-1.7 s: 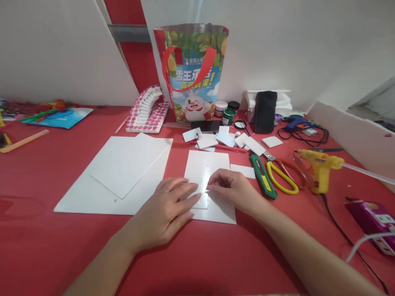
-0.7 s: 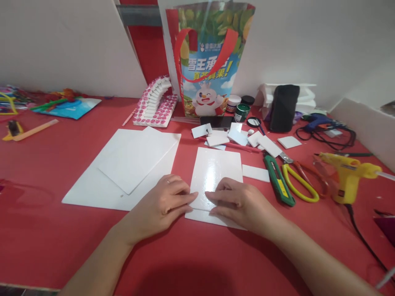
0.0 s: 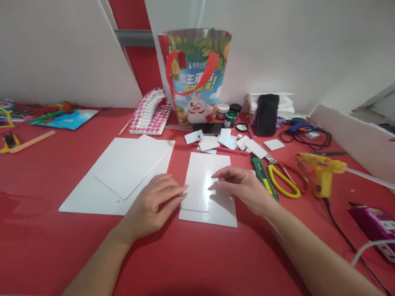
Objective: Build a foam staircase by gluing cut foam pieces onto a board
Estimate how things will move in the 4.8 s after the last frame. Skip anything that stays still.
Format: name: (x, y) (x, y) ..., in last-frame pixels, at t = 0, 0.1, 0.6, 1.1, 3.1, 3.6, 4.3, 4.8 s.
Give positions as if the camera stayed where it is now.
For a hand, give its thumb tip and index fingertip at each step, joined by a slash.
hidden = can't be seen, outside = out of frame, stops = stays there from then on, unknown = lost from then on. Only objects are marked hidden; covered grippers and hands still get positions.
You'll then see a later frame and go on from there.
small white foam rectangle: (243, 169) (243, 169) (243, 169) (243, 169) (243, 169) (243, 169) (237, 173) (241, 183)
left hand: (179, 197)/(191, 190) (181, 191)/(192, 185) (222, 181)/(218, 187) (214, 179)/(220, 183) (116, 139)/(152, 141) unknown
right hand: (213, 182)/(212, 181) (218, 178)/(223, 181) (216, 182)/(227, 192) (214, 176)/(224, 189) unknown

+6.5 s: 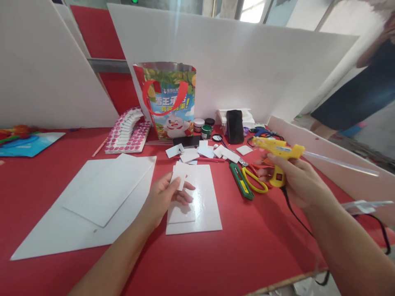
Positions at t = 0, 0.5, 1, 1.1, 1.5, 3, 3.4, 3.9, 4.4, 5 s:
small white foam rectangle: (179, 175) (188, 173) (177, 173) (175, 172) (174, 172) (199, 192) (202, 195) (198, 189) (195, 185) (174, 172)
yellow hot glue gun: hidden (233, 146) (224, 152) (223, 153) (221, 154) (215, 163) (214, 163) (214, 162) (212, 164) (214, 166)
left hand: (184, 175)/(184, 182) (185, 179)/(185, 165) (178, 175)/(172, 166) (175, 174)/(171, 165) (173, 173)/(169, 166) (201, 201)/(201, 174) (206, 210)/(204, 175) (202, 198)/(194, 172) (201, 194)/(190, 169) (165, 171)/(183, 168)

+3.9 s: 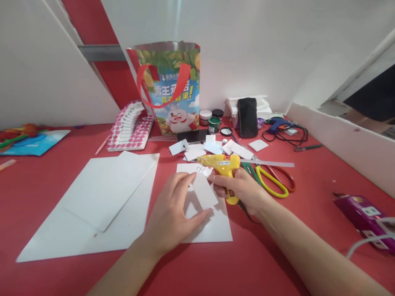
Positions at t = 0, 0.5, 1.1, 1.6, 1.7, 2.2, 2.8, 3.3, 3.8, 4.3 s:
small white foam rectangle: (204, 192) (201, 187) (175, 173) (176, 172) (177, 172) (178, 171) (178, 171) (175, 170) (173, 168) (172, 165)
yellow hot glue gun: (223, 164) (221, 166) (223, 170) (216, 176) (215, 177) (213, 179) (212, 179) (215, 176) (217, 173) (221, 169)
left hand: (208, 206)/(199, 175) (207, 202)/(194, 171) (164, 175)/(186, 170) (170, 170)/(185, 176) (171, 170)/(185, 175) (174, 171)/(183, 177) (173, 171)/(176, 181) (167, 169)/(186, 166) (163, 166)/(184, 165) (162, 167)/(180, 159)
right hand: (208, 175)/(216, 182) (205, 177)/(213, 185) (210, 181)/(216, 198) (204, 186)/(218, 208) (203, 187)/(217, 211) (201, 190)/(218, 211) (201, 192)/(214, 210) (202, 188)/(220, 213) (204, 184)/(223, 210) (206, 177)/(225, 203)

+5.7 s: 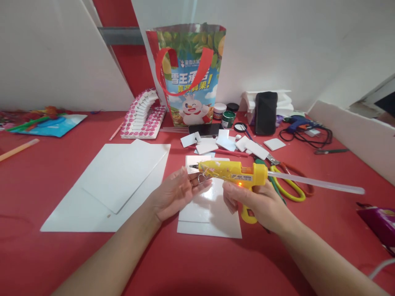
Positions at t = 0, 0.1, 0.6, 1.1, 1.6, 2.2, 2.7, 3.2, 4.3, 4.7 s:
small white foam rectangle: (197, 162) (197, 162) (197, 162) (193, 161) (190, 159) (188, 157) (187, 157) (183, 154) (185, 159) (187, 159)
yellow hot glue gun: (237, 174) (237, 174) (236, 173) (238, 171) (240, 167) (242, 165) (242, 165) (237, 169) (278, 160) (303, 155)
left hand: (188, 165)/(202, 169) (188, 164)/(204, 168) (188, 165)/(196, 172) (185, 162)/(204, 161) (179, 157)/(201, 159) (176, 157)/(199, 155) (174, 156)/(197, 154) (171, 153)/(193, 148) (169, 157)/(196, 160) (172, 158)/(197, 158)
right hand: (223, 183)/(234, 204) (223, 183)/(233, 203) (222, 183)/(234, 204) (222, 180)/(219, 190) (225, 175)/(227, 187) (226, 171)/(230, 184) (226, 173)/(223, 179) (225, 177)/(236, 197) (259, 167)/(259, 167) (283, 161)/(280, 163)

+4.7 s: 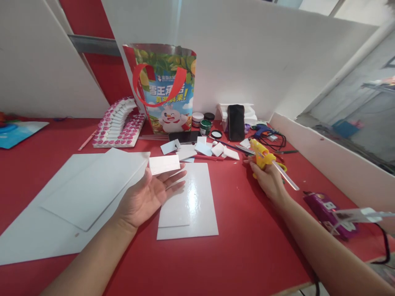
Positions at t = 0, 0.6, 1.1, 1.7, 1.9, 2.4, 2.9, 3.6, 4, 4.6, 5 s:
small white foam rectangle: (165, 164) (174, 170) (179, 175) (180, 175) (183, 178) (184, 178) (175, 201) (171, 207) stops
yellow hot glue gun: (263, 155) (257, 171) stops
left hand: (150, 164)/(175, 162) (168, 175)/(178, 168) (182, 184)/(179, 165) (179, 185)/(175, 156) (180, 187)/(178, 159) (172, 182)/(159, 171) (165, 194)/(142, 204) (167, 204)/(150, 216) stops
right hand: (248, 161)/(247, 163) (245, 175)/(259, 187) (254, 190)/(265, 195) (179, 185)/(190, 177) (183, 187)/(193, 180) (191, 190)/(199, 184) (187, 207)/(186, 198) (182, 212)/(180, 204) stops

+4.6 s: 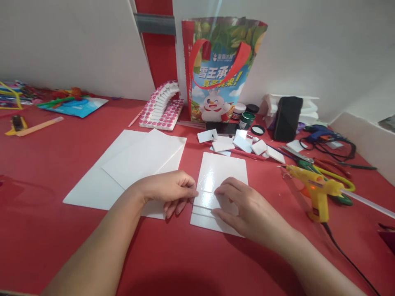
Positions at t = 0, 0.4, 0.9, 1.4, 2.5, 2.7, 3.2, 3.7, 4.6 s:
left hand: (207, 196)/(187, 200) (203, 196)/(187, 200) (202, 196)/(187, 200) (203, 197)/(188, 200) (204, 205)/(189, 205) (207, 205)/(189, 205) (205, 204)/(189, 205) (208, 206)/(189, 204) (209, 194)/(188, 201)
right hand: (217, 207)/(216, 198) (217, 208)/(216, 198) (217, 208)/(216, 198) (216, 207)/(217, 199) (221, 204)/(238, 220) (220, 204)/(237, 219) (220, 203)/(237, 219) (219, 203)/(237, 220) (220, 197)/(234, 206)

